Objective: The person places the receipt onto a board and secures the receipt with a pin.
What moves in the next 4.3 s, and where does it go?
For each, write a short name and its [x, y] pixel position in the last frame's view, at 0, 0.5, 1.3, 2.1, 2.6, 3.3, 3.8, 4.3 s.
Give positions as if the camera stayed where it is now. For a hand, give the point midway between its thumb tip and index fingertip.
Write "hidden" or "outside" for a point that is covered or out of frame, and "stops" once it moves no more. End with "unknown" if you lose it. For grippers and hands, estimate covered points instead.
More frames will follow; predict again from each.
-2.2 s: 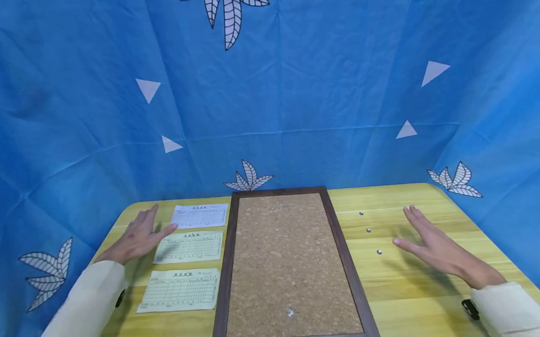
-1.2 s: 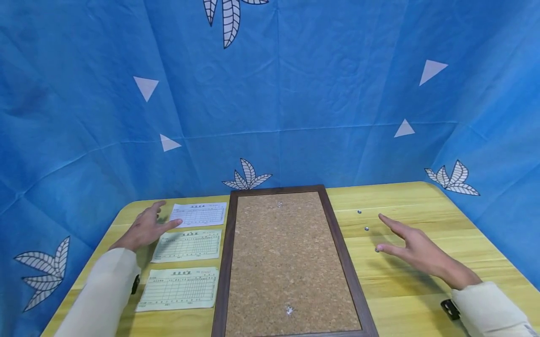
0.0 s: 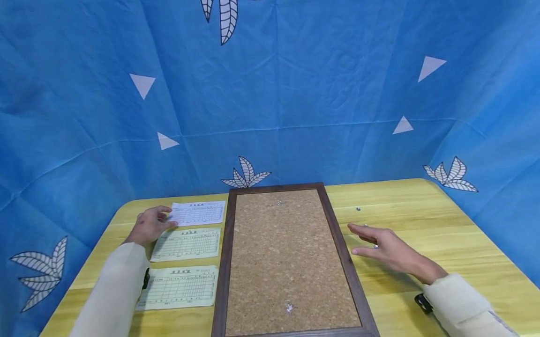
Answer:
white paper receipt: [197, 213] [196, 213] [196, 212] [197, 214] [197, 213] [196, 208] [195, 204] [197, 201]
right hand: [350, 236] [345, 243] stops

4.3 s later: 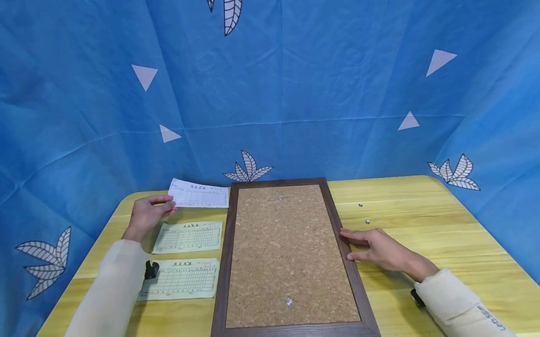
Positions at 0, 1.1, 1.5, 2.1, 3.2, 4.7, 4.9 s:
white paper receipt: [199, 195] [207, 191] [211, 190] [215, 187] [222, 185] [237, 183] [240, 184]
left hand: [177, 200] [185, 197] [188, 196] [193, 194] [199, 192] [213, 190] [216, 190]

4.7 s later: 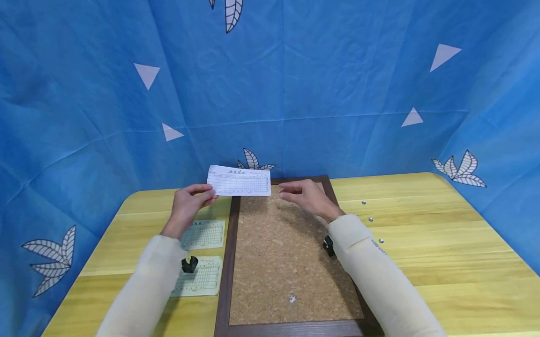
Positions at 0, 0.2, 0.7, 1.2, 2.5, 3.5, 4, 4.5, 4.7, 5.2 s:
white paper receipt: [240, 182] [243, 182] [248, 183] [254, 181] [276, 179] [279, 185] [280, 189] [281, 193] stops
left hand: [216, 189] [219, 189] [226, 190] [234, 189] [256, 188] [258, 192] [259, 196] [261, 201] stops
right hand: [282, 190] [280, 190] [278, 188] [285, 186] [305, 184] [306, 189] [308, 191] [308, 193] stops

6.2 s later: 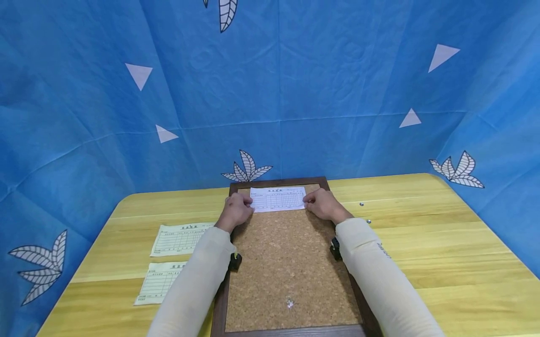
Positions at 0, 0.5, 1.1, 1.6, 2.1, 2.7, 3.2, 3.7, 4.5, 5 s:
silver thumbtack: [361, 204] [361, 204] [361, 204] [361, 204] [361, 204] [361, 204] [361, 204] [360, 205] [350, 196] [336, 192]
right hand: [306, 201] [307, 202] [314, 201] [331, 195] [344, 194] [359, 196] [362, 202] [360, 205] [350, 195] [337, 191]

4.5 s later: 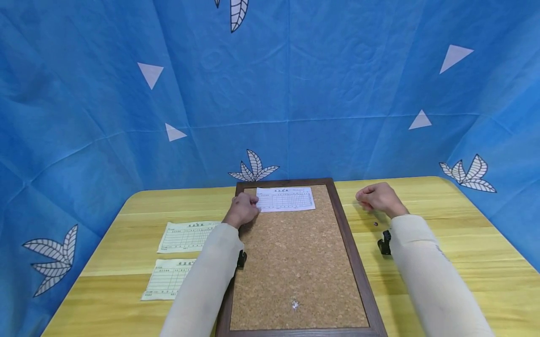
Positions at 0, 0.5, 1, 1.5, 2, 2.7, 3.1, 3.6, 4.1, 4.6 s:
silver thumbtack: [357, 198] [342, 193] [334, 190] [325, 188] [316, 188] [300, 185] [297, 183] [294, 183] stops
right hand: [357, 197] [344, 192] [335, 189] [326, 188] [318, 189] [305, 186] [301, 185] [297, 183] [295, 181] [292, 181]

